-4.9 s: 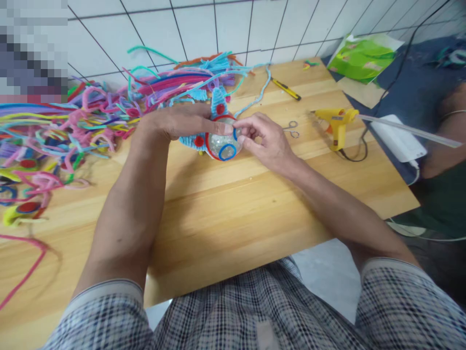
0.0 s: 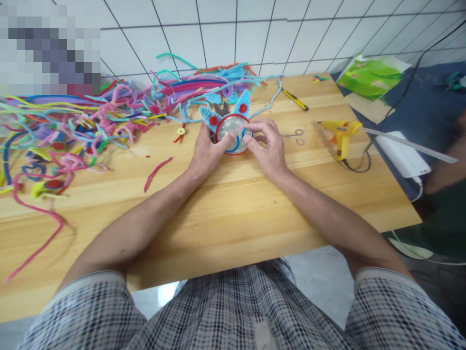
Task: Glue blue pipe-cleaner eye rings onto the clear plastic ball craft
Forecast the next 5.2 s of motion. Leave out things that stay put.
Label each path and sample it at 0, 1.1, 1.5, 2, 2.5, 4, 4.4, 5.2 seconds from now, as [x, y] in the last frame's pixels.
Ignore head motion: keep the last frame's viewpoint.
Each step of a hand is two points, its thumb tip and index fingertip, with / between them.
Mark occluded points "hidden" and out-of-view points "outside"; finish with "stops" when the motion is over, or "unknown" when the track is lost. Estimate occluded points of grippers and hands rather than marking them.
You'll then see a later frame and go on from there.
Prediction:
clear plastic ball craft with blue ears and eye rings: [234, 133] [235, 134] [238, 130] [240, 143] stops
left hand: [238, 131]/[223, 123] [241, 132]/[227, 122] [238, 123]/[228, 119] [240, 133]/[237, 128] [240, 138]/[240, 127] [240, 142]/[238, 129] [240, 138]/[237, 128] [248, 151]/[234, 129]
right hand: [242, 136]/[240, 129] [243, 134]/[252, 120] [243, 122]/[251, 115] [244, 134]/[247, 134] [245, 136]/[247, 135] [241, 138]/[244, 134] [242, 138]/[244, 129] [245, 137]/[245, 136]

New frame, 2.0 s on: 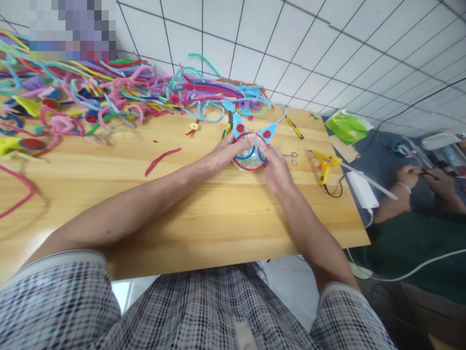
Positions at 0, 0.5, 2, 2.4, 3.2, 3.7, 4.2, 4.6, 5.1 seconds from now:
left hand: [254, 142]/[250, 137] [253, 147]/[252, 137] [252, 150]/[250, 138] [254, 147]/[249, 137] [257, 159]/[246, 137] [253, 152]/[243, 133] stops
right hand: [257, 144]/[256, 145] [258, 146]/[256, 146] [256, 147]/[255, 144] [259, 147]/[256, 140] [259, 147]/[255, 146] [279, 137]/[276, 137] [264, 149]/[267, 144] [255, 157]/[255, 157] [251, 159]/[252, 149]

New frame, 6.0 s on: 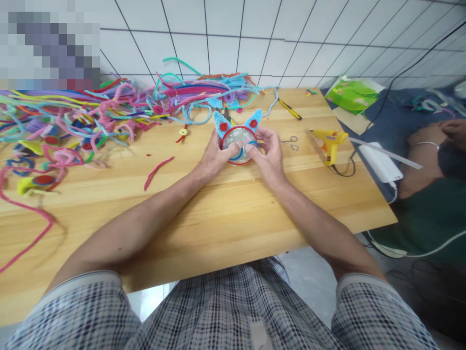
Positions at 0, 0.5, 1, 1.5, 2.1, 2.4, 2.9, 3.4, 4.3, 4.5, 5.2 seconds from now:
clear plastic ball craft with blue ears and eye rings: [238, 144] [241, 144] [241, 145] [241, 145] [240, 145] [239, 141] [247, 134] [243, 134] [245, 140] [244, 141] [239, 136]
left hand: [242, 142]/[233, 131] [242, 146]/[236, 129] [241, 142]/[235, 132] [242, 147]/[236, 133] [247, 149]/[238, 133] [241, 140]/[235, 130] [245, 147]/[238, 125] [251, 155]/[236, 126] [254, 161]/[236, 131] [249, 159]/[234, 128] [239, 146]/[227, 127]
right hand: [244, 145]/[253, 130] [244, 144]/[246, 133] [244, 146]/[245, 134] [243, 147]/[245, 135] [245, 143]/[245, 135] [251, 142]/[245, 132] [241, 155]/[252, 122] [253, 141]/[247, 123] [241, 164]/[252, 125] [243, 164]/[250, 127] [248, 153]/[248, 129]

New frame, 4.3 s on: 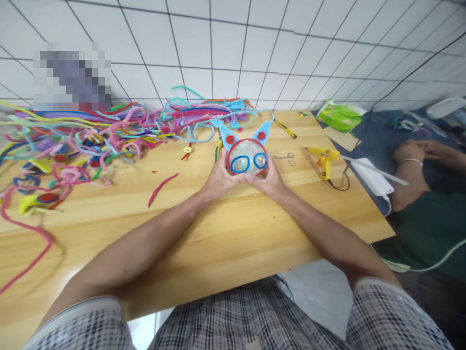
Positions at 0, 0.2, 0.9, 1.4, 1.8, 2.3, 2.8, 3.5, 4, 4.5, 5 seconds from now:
left hand: [256, 178]/[238, 149] [252, 176]/[236, 147] [242, 164]/[230, 146] [230, 143]/[235, 146] [235, 149]/[230, 147] [231, 147]/[235, 149] [221, 140]/[236, 148] [232, 142]/[241, 142] [243, 166]/[243, 144] [247, 170]/[245, 148] [240, 152]/[242, 147]
right hand: [244, 180]/[252, 144] [246, 181]/[250, 145] [250, 170]/[249, 148] [247, 171]/[247, 148] [248, 172]/[246, 150] [251, 173]/[248, 150] [257, 168]/[249, 152] [256, 163]/[251, 155] stops

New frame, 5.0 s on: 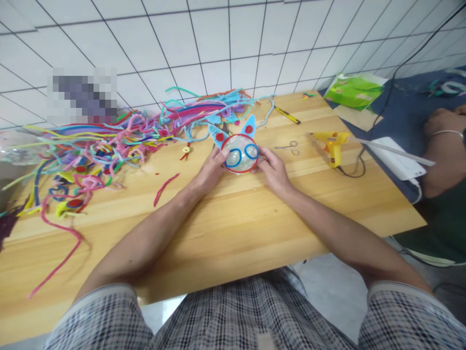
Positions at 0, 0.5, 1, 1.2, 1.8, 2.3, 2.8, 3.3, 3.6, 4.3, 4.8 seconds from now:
left hand: [230, 147]/[236, 141] [233, 146]/[238, 145] [238, 151]/[242, 147] [238, 152]/[243, 149] [236, 152]/[242, 150] [239, 154]/[243, 144] [239, 156]/[243, 143] [238, 154]/[243, 145] [240, 155]/[243, 144] [246, 160]/[230, 140] [242, 159]/[228, 144]
right hand: [251, 157]/[248, 149] [248, 162]/[243, 145] [243, 167]/[240, 145] [243, 167]/[240, 145] [246, 165]/[241, 143] [246, 165]/[240, 144] [246, 165]/[239, 145] [246, 164]/[242, 144] [246, 164]/[241, 144] [245, 164]/[244, 143] [241, 167]/[243, 145]

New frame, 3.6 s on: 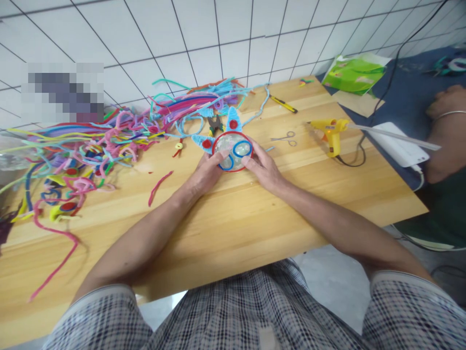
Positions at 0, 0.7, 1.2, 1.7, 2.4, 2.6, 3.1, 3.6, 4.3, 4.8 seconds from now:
left hand: [232, 148]/[236, 137] [239, 154]/[223, 133] [235, 153]/[221, 138] [235, 154]/[221, 142] [240, 159]/[222, 143] [239, 158]/[223, 142] [237, 154]/[224, 142] [238, 156]/[224, 141] [240, 160]/[225, 143] [240, 163]/[225, 143]
right hand: [239, 158]/[235, 137] [239, 158]/[238, 136] [235, 161]/[237, 138] [236, 164]/[240, 135] [243, 163]/[233, 151] [244, 162]/[234, 151] [242, 163]/[232, 152] [245, 156]/[247, 138] [242, 153]/[241, 145] [243, 153]/[243, 148]

